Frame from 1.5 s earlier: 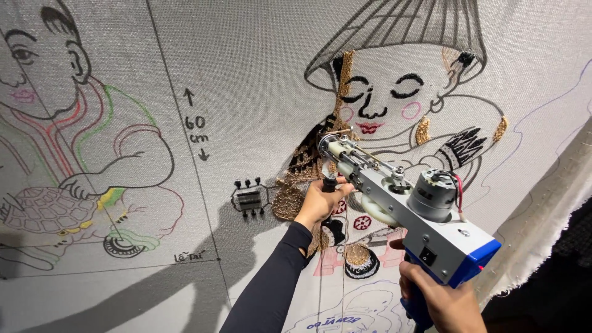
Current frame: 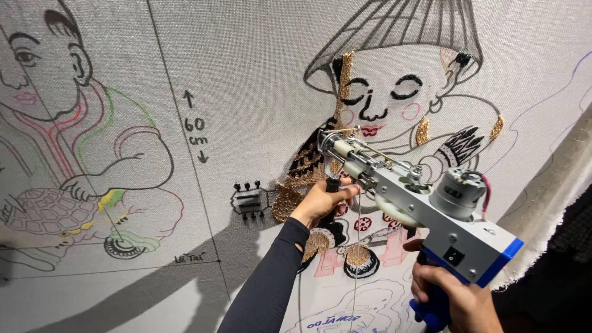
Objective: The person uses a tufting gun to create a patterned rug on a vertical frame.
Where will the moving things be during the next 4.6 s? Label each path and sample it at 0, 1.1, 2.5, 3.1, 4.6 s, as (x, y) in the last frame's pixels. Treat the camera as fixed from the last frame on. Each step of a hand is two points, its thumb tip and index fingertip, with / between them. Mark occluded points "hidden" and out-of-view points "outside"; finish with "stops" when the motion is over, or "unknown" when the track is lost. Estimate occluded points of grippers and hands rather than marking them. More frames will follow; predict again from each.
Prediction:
blue and silver tufting gun: (430, 222) (463, 227) (445, 219) (443, 219) (413, 219)
left hand: (354, 191)/(353, 182) (366, 197)/(363, 194) (358, 201)/(351, 187) (365, 201)/(360, 192) (353, 190)/(348, 188)
right hand: (423, 267)/(413, 249) (469, 286)/(437, 252) (450, 278)/(433, 247) (450, 275)/(429, 252) (401, 266)/(394, 255)

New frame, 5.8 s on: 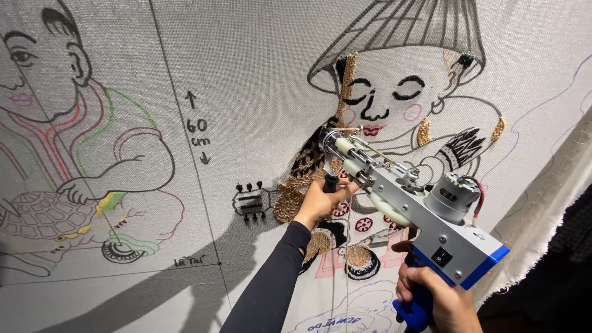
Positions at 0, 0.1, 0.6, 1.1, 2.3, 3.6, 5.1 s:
blue and silver tufting gun: (421, 220) (429, 221) (465, 223) (451, 224) (406, 219) (407, 216) (411, 215)
left hand: (354, 188)/(351, 187) (353, 186)/(352, 178) (369, 197)/(372, 198) (368, 204)/(369, 200) (337, 185)/(335, 187) (336, 181)/(330, 185) (342, 177)/(341, 178)
right hand: (411, 270)/(400, 249) (425, 273)/(407, 250) (472, 289)/(438, 255) (457, 285)/(428, 255) (387, 266)/(380, 258) (387, 262)/(376, 252) (390, 262)/(385, 253)

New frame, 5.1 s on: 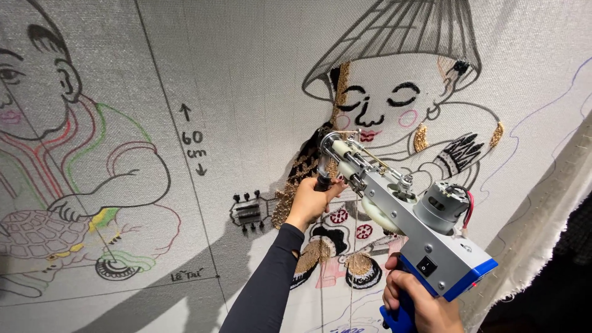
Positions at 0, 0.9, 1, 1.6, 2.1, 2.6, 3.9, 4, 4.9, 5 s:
blue and silver tufting gun: (414, 225) (423, 228) (424, 229) (441, 232) (499, 258) (364, 260) (347, 290) (348, 289) (411, 234) (438, 236)
left hand: (344, 186)/(343, 187) (350, 182)/(349, 185) (350, 183)/(349, 185) (361, 192)/(356, 178) (388, 215)/(389, 214) (290, 271)/(295, 269) (277, 304)/(282, 312) (277, 304)/(279, 308) (323, 242)/(333, 241) (342, 237)/(351, 237)
right hand: (395, 274)/(389, 264) (401, 275)/(397, 266) (403, 274)/(396, 263) (430, 287)/(413, 261) (503, 315)/(464, 284) (411, 193)/(379, 190) (337, 160)/(338, 159) (342, 163)/(344, 163) (492, 295)/(428, 275) (484, 284)/(441, 269)

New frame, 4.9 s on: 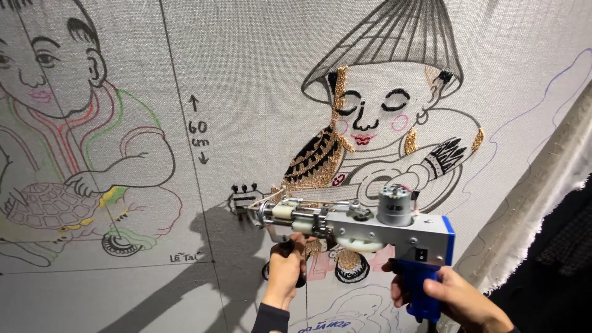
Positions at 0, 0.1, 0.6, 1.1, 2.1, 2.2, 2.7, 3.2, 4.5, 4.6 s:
blue and silver tufting gun: (379, 231) (403, 235) (471, 248) (486, 243) (441, 237) (427, 238) (429, 237) (423, 238) stops
left hand: (301, 237)/(311, 237) (318, 232)/(327, 234) (366, 222)/(371, 223) (384, 207)/(382, 208) (371, 199)/(370, 197) (367, 198)/(368, 199) (359, 200)/(357, 201) (355, 199)/(353, 196) (355, 193)/(352, 195) (353, 193)/(351, 194)
right hand: (439, 285)/(391, 269) (436, 277)/(405, 265) (470, 298)/(453, 282) (476, 289)/(460, 279) (433, 279)/(440, 280) (425, 286)/(434, 271) (404, 272)/(393, 262) (395, 272)/(386, 270) (391, 269)/(385, 266) (388, 268)/(386, 268)

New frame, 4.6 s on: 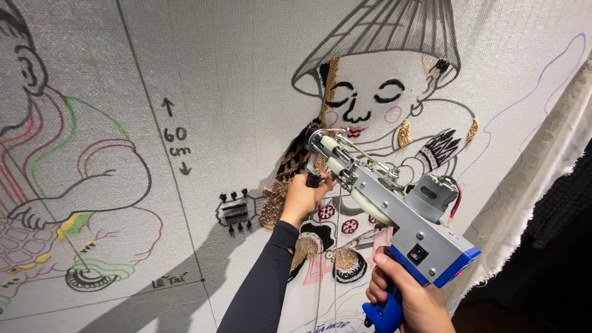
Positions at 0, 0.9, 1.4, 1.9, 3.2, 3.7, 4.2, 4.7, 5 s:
blue and silver tufting gun: (404, 219) (410, 217) (403, 216) (404, 217) (470, 228) (454, 231) (451, 231) (447, 232) (443, 233)
left hand: (334, 182)/(331, 182) (336, 176)/(329, 184) (334, 172)/(332, 177) (332, 173)/(333, 171) (370, 199)/(370, 198) (297, 133)/(288, 126) (294, 129)/(290, 129) (299, 134)/(286, 125) (287, 125)/(285, 123)
right hand: (378, 256)/(375, 256) (382, 252)/(379, 253) (377, 256)/(381, 252) (380, 256)/(379, 251) (470, 281)/(438, 255) (458, 279)/(425, 256) (455, 283)/(419, 259) (453, 286)/(419, 262) (451, 288)/(418, 263)

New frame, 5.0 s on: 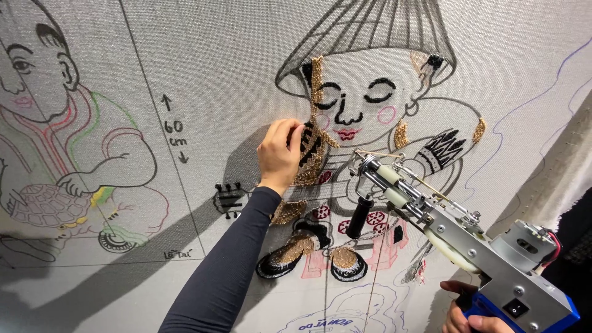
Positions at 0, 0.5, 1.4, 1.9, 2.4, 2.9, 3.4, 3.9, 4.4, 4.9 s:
blue and silver tufting gun: (477, 254) (471, 255) (467, 258) (461, 258) (462, 255) (454, 254) (450, 243) (433, 225) (438, 221) (444, 220)
left hand: (301, 127)/(300, 126) (296, 131)/(294, 133) (298, 132)/(295, 128) (302, 139)/(295, 129) (287, 122)/(284, 121) (293, 125)/(286, 124) (291, 149)/(295, 157) (341, 197)/(340, 189) (348, 195)/(349, 193) (353, 197)/(353, 196)
right hand: (477, 317)/(444, 284) (472, 319)/(438, 286) (468, 318)/(435, 293) (467, 320)/(430, 292) (467, 324)/(432, 289) (458, 319)/(425, 286) (464, 298)/(415, 283) (427, 291)/(402, 259) (426, 285)/(399, 255) (431, 285)/(408, 256)

